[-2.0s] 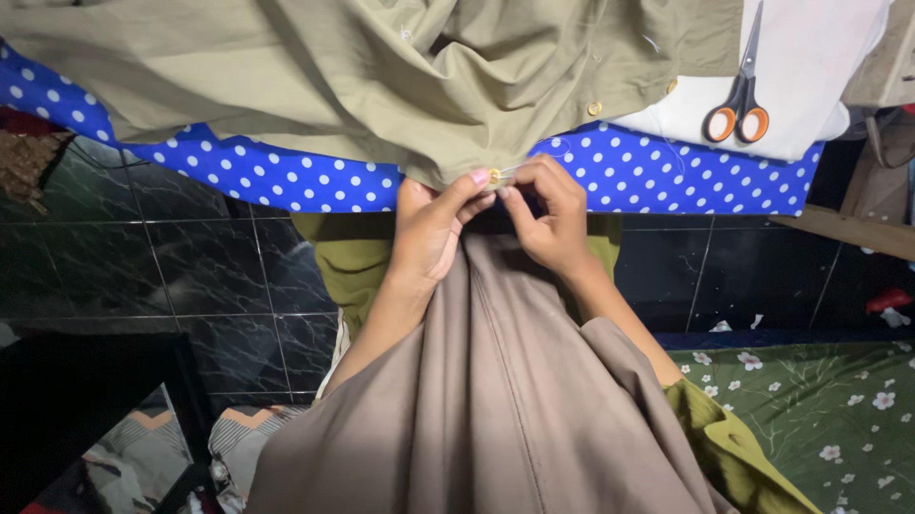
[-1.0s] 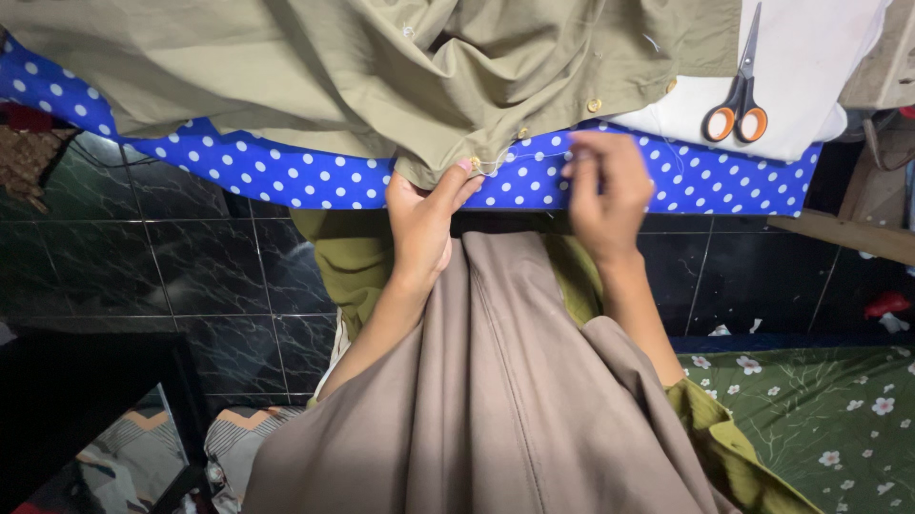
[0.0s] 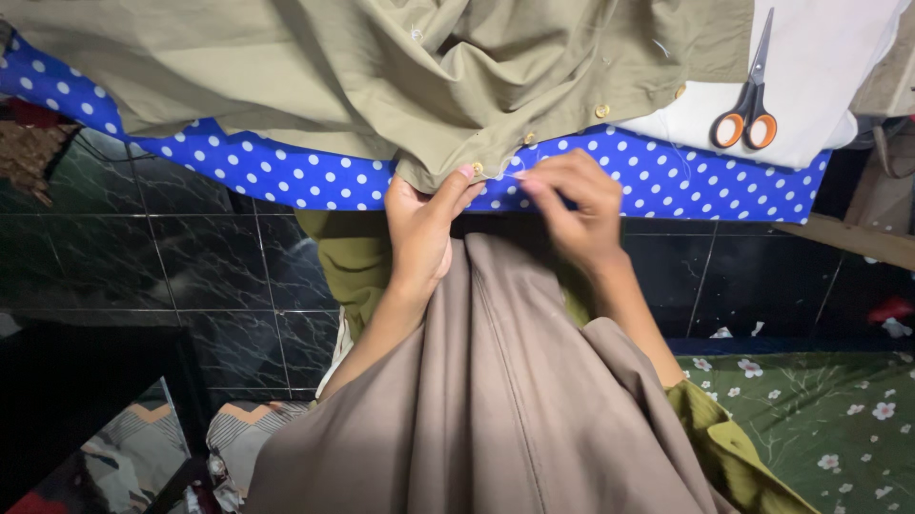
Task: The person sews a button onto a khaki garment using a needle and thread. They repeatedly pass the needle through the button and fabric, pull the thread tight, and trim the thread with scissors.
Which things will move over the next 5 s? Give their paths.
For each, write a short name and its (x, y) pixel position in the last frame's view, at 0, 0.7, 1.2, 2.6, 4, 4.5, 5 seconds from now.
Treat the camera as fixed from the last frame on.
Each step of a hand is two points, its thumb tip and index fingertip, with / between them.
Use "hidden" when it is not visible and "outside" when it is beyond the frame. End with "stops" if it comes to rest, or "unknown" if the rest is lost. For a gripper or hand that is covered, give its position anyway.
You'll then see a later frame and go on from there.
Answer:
needle with white thread: (519, 174) (616, 130) (627, 121) (498, 197) (515, 174) (651, 133) (491, 169)
small yellow button: (476, 168) (468, 171) (478, 173) (495, 184) (492, 174) (478, 167) (482, 168)
left hand: (464, 169)/(458, 148) (455, 173)/(444, 156) (463, 178)/(451, 157) (479, 184)/(472, 165) (481, 172)/(469, 156) (468, 167)/(455, 153) (471, 169)/(460, 155)
right hand: (532, 176)/(531, 174) (627, 128)/(627, 132) (638, 115)/(640, 121) (505, 197)/(508, 195) (553, 165)/(553, 165) (681, 118)/(696, 117) (500, 172)/(500, 162)

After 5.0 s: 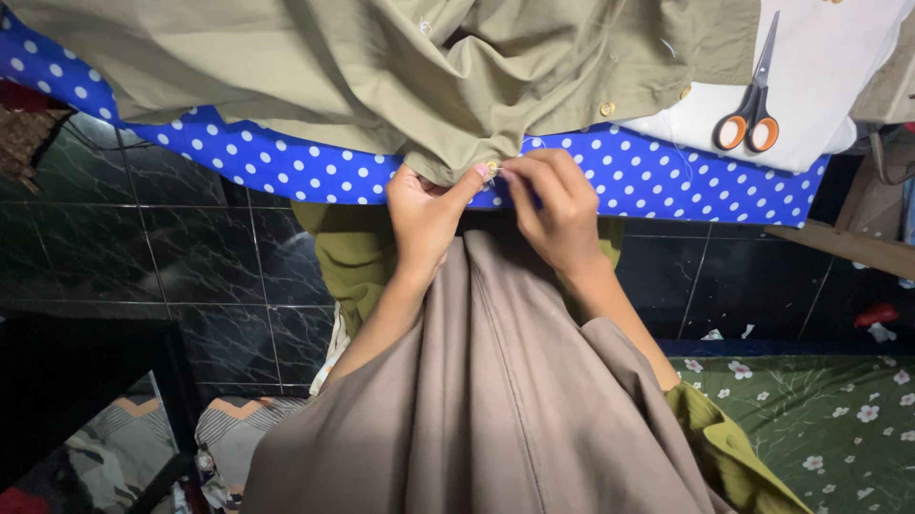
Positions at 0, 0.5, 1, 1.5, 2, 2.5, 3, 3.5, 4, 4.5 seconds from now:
needle with white thread: (502, 168) (612, 149) (518, 173) (506, 175) (501, 170) (509, 194) (521, 179) (543, 178) (668, 134) (517, 167)
left hand: (480, 167)/(470, 153) (476, 164)/(461, 147) (486, 172)/(472, 155) (489, 173)/(477, 156) (491, 174)/(475, 154) (491, 172)/(477, 152) (489, 173)/(489, 164) (480, 163)/(477, 151) (470, 161)/(464, 145) (475, 165)/(474, 154)
right hand: (510, 171)/(511, 161) (621, 146)/(624, 150) (534, 182)/(533, 171) (525, 186)/(517, 173) (524, 189)/(512, 168) (513, 207)/(515, 200) (510, 187)/(509, 170) (545, 183)/(551, 182) (723, 131)/(717, 130) (519, 166)/(530, 143)

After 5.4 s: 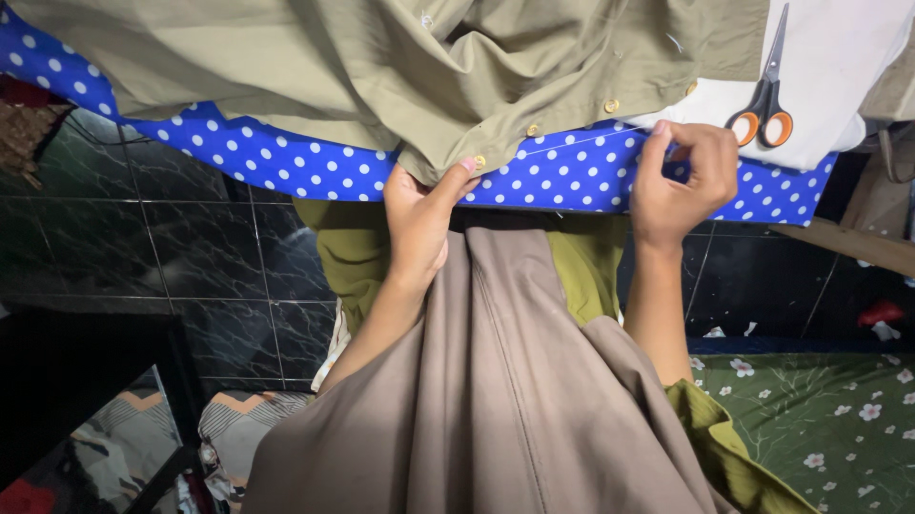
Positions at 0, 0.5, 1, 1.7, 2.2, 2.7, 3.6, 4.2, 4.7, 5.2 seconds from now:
needle with white thread: (649, 126) (670, 143) (507, 190) (502, 189) (499, 191) (500, 188) (499, 177) (661, 136) (502, 172) (620, 136)
small yellow button: (479, 161) (483, 167) (498, 172) (499, 174) (496, 178) (497, 177) (497, 174) (489, 170) (492, 172) (481, 168)
left hand: (466, 163)/(459, 145) (470, 168)/(459, 146) (483, 173)/(470, 150) (482, 173)/(474, 153) (483, 177)/(477, 157) (482, 174)/(477, 157) (486, 174)/(471, 154) (475, 171)/(460, 147) (480, 173)/(464, 153) (468, 170)/(443, 141)
right hand: (663, 125)/(666, 136) (671, 142)/(683, 126) (516, 193)/(519, 186) (508, 189)/(514, 187) (507, 188)/(511, 186) (506, 185)/(511, 183) (506, 175)/(511, 172) (690, 121)/(719, 117) (510, 174)/(512, 167) (633, 132)/(635, 141)

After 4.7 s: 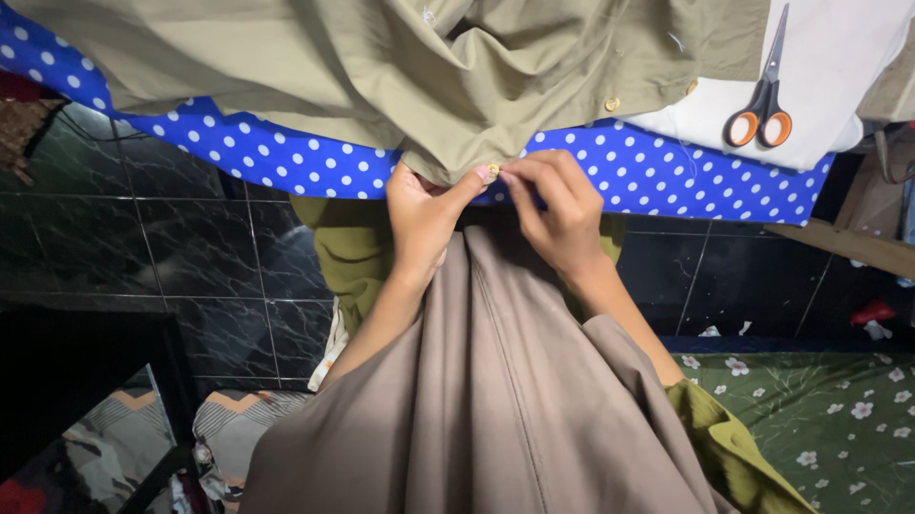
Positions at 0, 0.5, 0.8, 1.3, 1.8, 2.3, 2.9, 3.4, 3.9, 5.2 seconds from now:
needle with white thread: (503, 168) (622, 134) (630, 131) (510, 171) (503, 175) (497, 170) (493, 200) (525, 182) (529, 168) (530, 161)
small yellow button: (493, 168) (482, 165) (483, 165) (494, 170) (495, 172) (495, 171) (503, 173) (509, 184) (490, 164) (483, 162)
left hand: (481, 169)/(465, 149) (469, 167)/(444, 137) (470, 167)/(444, 139) (480, 174)/(456, 146) (484, 176)/(456, 147) (486, 175)/(460, 148) (489, 176)/(483, 159) (494, 187)/(495, 168) (474, 168)/(475, 152) (469, 164)/(480, 150)
right hand: (511, 171)/(514, 163) (635, 131)/(637, 140) (645, 131)/(639, 128) (527, 180)/(523, 170) (521, 187)/(515, 174) (519, 185)/(508, 168) (495, 206)/(500, 200) (511, 189)/(510, 182) (542, 179)/(542, 178) (540, 160)/(545, 157)

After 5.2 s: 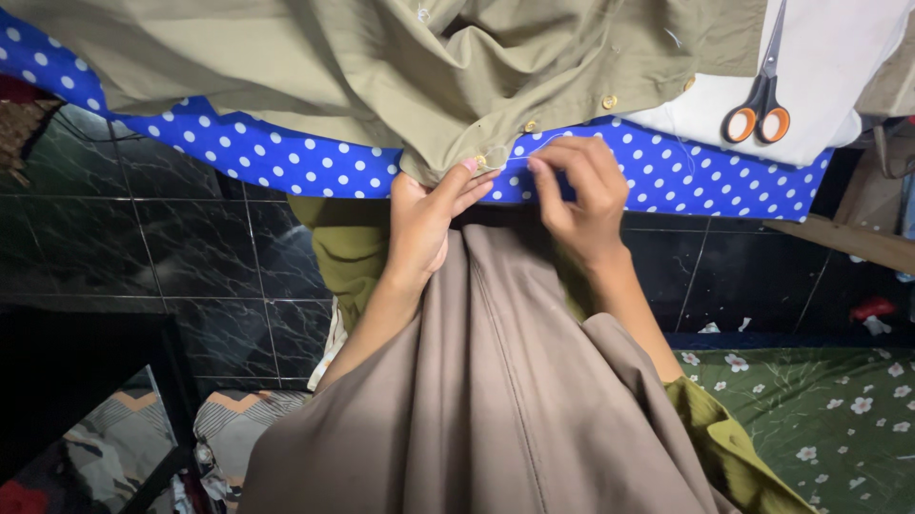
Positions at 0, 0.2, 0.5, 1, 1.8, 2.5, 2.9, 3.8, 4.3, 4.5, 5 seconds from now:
needle with white thread: (528, 158) (577, 147) (603, 135) (548, 170) (508, 191) (506, 191) (505, 191) (500, 178) (613, 137) (667, 135) (504, 166)
small yellow button: (480, 160) (482, 161) (491, 171) (500, 174) (504, 180) (500, 180) (500, 181) (498, 176) (498, 168) stops
left hand: (467, 162)/(478, 148) (468, 166)/(472, 147) (474, 175)/(481, 166) (481, 177)/(489, 166) (483, 180)/(493, 176) (481, 181)/(492, 181) (482, 182)/(491, 180) (488, 173)/(488, 174) (485, 169)/(482, 163) (483, 166)/(480, 162) (487, 163)/(485, 155)
right hand: (538, 158)/(543, 155) (587, 146)/(593, 149) (616, 134)/(621, 141) (555, 182)/(572, 170) (510, 192)/(515, 187) (507, 194)/(515, 191) (505, 194)/(513, 192) (510, 177)/(514, 175) (639, 131)/(640, 122) (695, 122)/(727, 109) (509, 168)/(515, 158)

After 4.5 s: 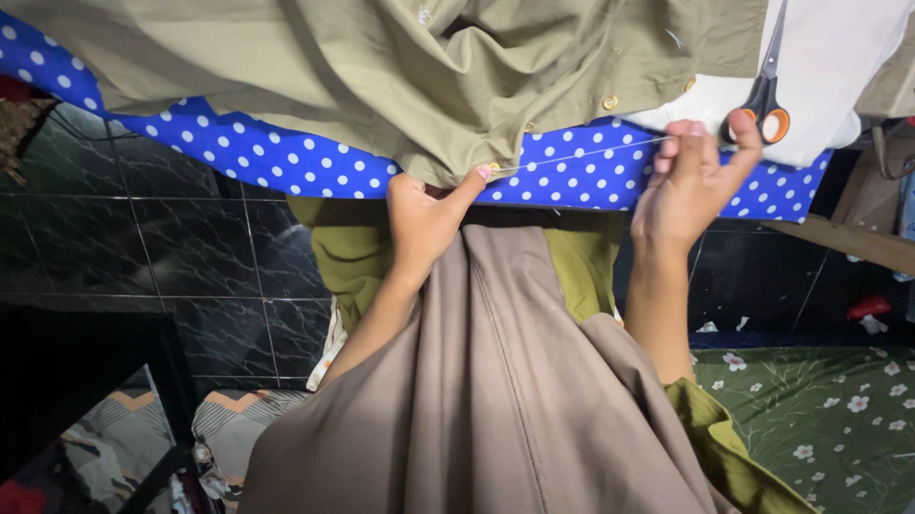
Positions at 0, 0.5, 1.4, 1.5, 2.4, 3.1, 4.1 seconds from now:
needle with white thread: (666, 137) (503, 168) (602, 148) (555, 163) (512, 171) (524, 174) (528, 164)
small yellow button: (493, 167) (499, 166) (509, 167) (511, 170) (509, 169) (515, 169) (501, 168)
left hand: (482, 168)/(479, 164) (486, 165)/(484, 157) (495, 171)/(496, 165) (497, 173)/(496, 167) (499, 171)/(486, 170) (503, 173)/(499, 166) (481, 171)/(484, 161)
right hand: (695, 124)/(727, 111) (508, 170)/(513, 160) (628, 151)/(619, 144) (578, 179)/(589, 170) (527, 186)/(522, 171) (529, 190)/(541, 177) (514, 181)/(516, 177)

